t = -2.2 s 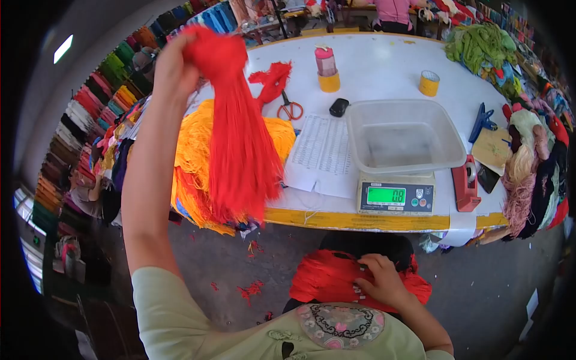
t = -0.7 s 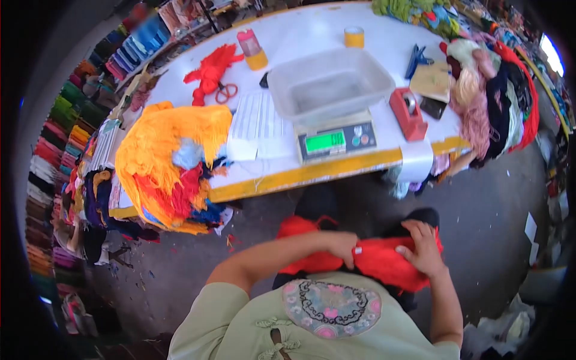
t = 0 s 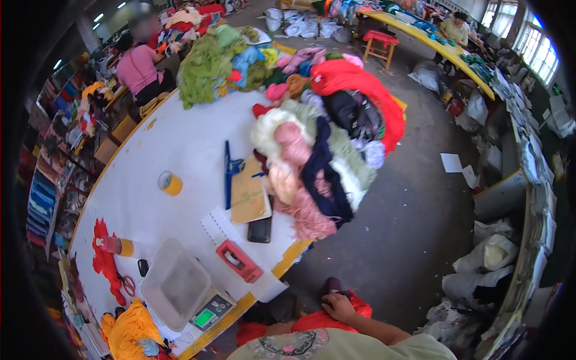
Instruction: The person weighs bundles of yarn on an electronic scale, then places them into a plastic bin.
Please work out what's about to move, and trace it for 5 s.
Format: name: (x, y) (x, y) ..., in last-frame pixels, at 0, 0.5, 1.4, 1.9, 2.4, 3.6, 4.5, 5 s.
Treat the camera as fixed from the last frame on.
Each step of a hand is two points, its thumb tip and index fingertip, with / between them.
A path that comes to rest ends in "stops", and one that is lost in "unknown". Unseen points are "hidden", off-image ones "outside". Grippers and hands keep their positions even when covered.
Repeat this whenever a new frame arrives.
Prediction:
large red yarn bundle: (315, 321) (412, 249) (386, 53) (348, 95) (366, 87) stops
red tape dispenser: (239, 260) (239, 260) (239, 260) (239, 260) (239, 260) (239, 260) (238, 271) (342, 299)
white label sheet: (252, 274) (252, 274) hidden hidden hidden (251, 274) (251, 283) (291, 352)
left hand: (300, 333)/(296, 324) (445, 269)/(437, 250) (381, 8)/(371, 4) (315, 69)/(306, 70) (332, 79)/(326, 75) (268, 308)/(266, 307) (271, 322)/(275, 317) outside
right hand: (323, 305)/(324, 299) (452, 206)/(438, 203) (437, 92)/(422, 98) (370, 87)/(359, 95) (403, 85)/(399, 80) (221, 277)/(206, 254) (244, 291)/(244, 268) (341, 313)/(354, 298)

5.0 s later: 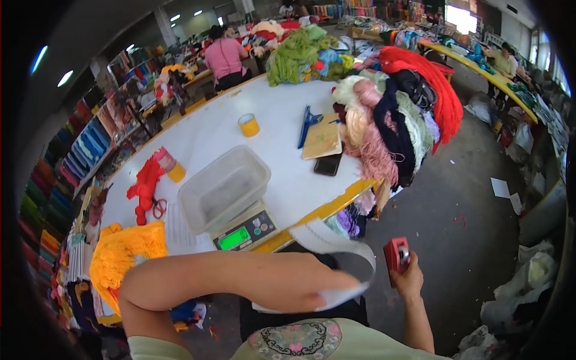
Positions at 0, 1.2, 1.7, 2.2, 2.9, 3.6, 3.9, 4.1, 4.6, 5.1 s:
red tape dispenser: (397, 256) (381, 249) (288, 158) (281, 172) stops
white label sheet: (347, 252) (301, 186) (313, 212) stops
large yellow yarn hank: (121, 252) (121, 252) (121, 252) (121, 252) (115, 262) (57, 273) (121, 346) outside (180, 319) (172, 326)
left hand: (321, 302)/(347, 286) (324, 221)/(303, 200) (319, 259)/(315, 239) (142, 307)/(133, 300) (99, 285)/(91, 279) (53, 287)/(51, 278) outside outside outside/(188, 346) (140, 326)/(131, 290)
right hand: (393, 272)/(411, 253) (378, 260)/(391, 237) (288, 171)/(296, 147) (285, 166)/(285, 145) (289, 237)/(294, 210) (142, 324)/(128, 315) (104, 355)/(81, 337) outside (166, 327)/(158, 315) outside/(185, 354)

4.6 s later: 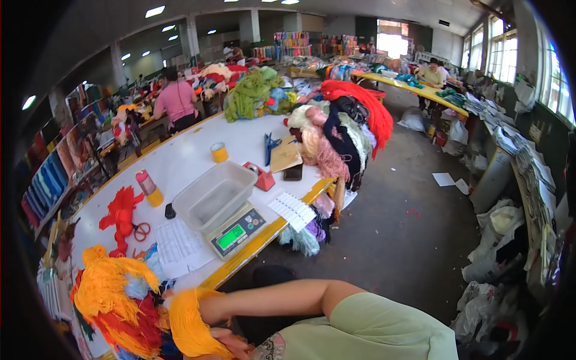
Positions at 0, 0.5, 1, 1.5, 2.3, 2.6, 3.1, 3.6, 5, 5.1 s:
large yellow yarn hank: (193, 322) (190, 321) (214, 327) (185, 314) (99, 325) (111, 315) (121, 314) (193, 311) (222, 293) (220, 296)
left hand: (209, 359)/(219, 334) (171, 305)/(151, 275) (190, 310)/(171, 281) (228, 346)/(182, 283) unknown
right hand: (185, 326)/(173, 316) (243, 333)/(221, 338) (269, 302)/(260, 296) (223, 315)/(206, 309) (255, 333)/(247, 335) (231, 314)/(217, 310) (237, 321)/(220, 317) (200, 287)/(197, 280) (218, 277)/(217, 272) (216, 279)/(216, 274)

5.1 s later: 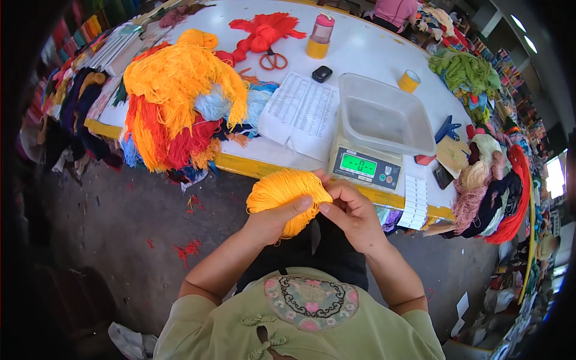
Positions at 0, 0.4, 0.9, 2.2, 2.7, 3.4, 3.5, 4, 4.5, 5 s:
large yellow yarn hank: (284, 196) (268, 193) (248, 234) (185, 219) (181, 194) (277, 231) (281, 226) (321, 203) (318, 202) (228, 194)
thin yellow yarn bundle: hidden hidden (390, 114) (387, 99) (383, 125) (383, 125) (384, 126) (377, 137) (376, 140) (364, 193)
left hand: (309, 196)/(318, 173) (294, 202)/(305, 175) (242, 240)/(241, 232) (168, 201)/(173, 207) (125, 196)/(146, 152) (316, 239)/(319, 247) (319, 230)/(323, 236) (366, 201)/(370, 191) (361, 200)/(362, 193) (142, 128)/(161, 98)
right hand: (319, 208)/(324, 203) (316, 200)/(312, 197) unknown

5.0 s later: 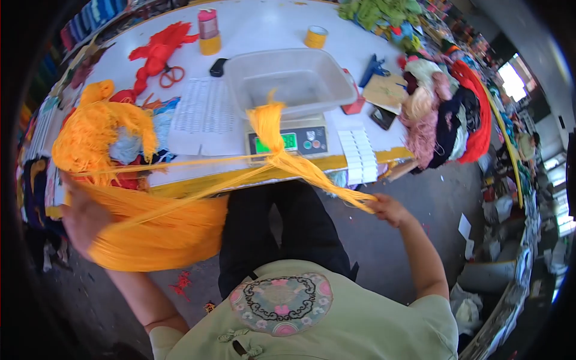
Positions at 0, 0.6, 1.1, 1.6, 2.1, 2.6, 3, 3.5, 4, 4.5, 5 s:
large yellow yarn hank: (153, 229) (254, 220) (275, 215) (282, 214) (280, 216) (256, 224) (253, 215) (245, 217) (151, 216) (120, 258) (131, 267)
thin yellow yarn bundle: (301, 166) (314, 235) (333, 224) (328, 228) (323, 234) (305, 231) (306, 232) (301, 225) (275, 224) (276, 238) (261, 246)
small white label sticker: hidden hidden hidden (374, 183) (340, 225) (304, 199) (307, 222) (302, 204) (198, 235) hidden hidden
left hand: (67, 207)/(68, 176) (315, 226)/(322, 192) (320, 214)/(325, 188) (325, 214)/(326, 184) (325, 224)/(330, 186) (302, 211)/(307, 181) (303, 216)/(302, 218) (294, 207)/(293, 200) (133, 244)/(145, 249) (76, 250)/(81, 252) (60, 285)/(68, 223)
right hand: (368, 201)/(367, 205) (323, 220)/(322, 219) (366, 187)/(369, 183) (378, 183)/(381, 181) (353, 214)/(354, 211) (310, 207)/(305, 189) (309, 218)/(310, 212) (304, 210)/(305, 190) (370, 204)/(372, 211) (363, 229)/(368, 228) (281, 232)/(283, 224)

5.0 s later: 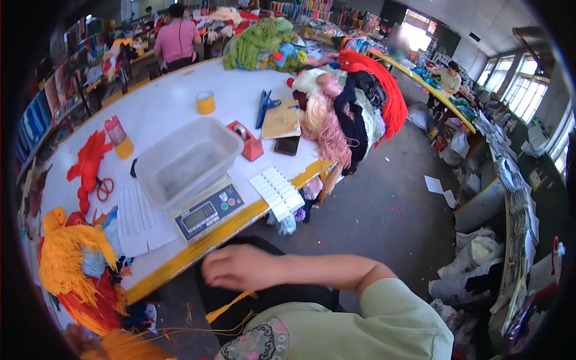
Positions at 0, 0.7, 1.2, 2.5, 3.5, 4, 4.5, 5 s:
large yellow yarn hank: (126, 346) (140, 318) (158, 333) (137, 340) (159, 300) (164, 295) (183, 293) (156, 323)
thin yellow yarn bundle: hidden hidden (134, 315) (174, 182) (169, 210) (169, 208) (192, 190) (271, 216)
right hand: (219, 287)/(216, 280) (154, 293)/(152, 289) (140, 303)/(145, 304) (213, 209)/(195, 194) (183, 280)/(184, 273) (187, 267)/(180, 261) (193, 255)/(193, 261) (342, 238)/(341, 238)

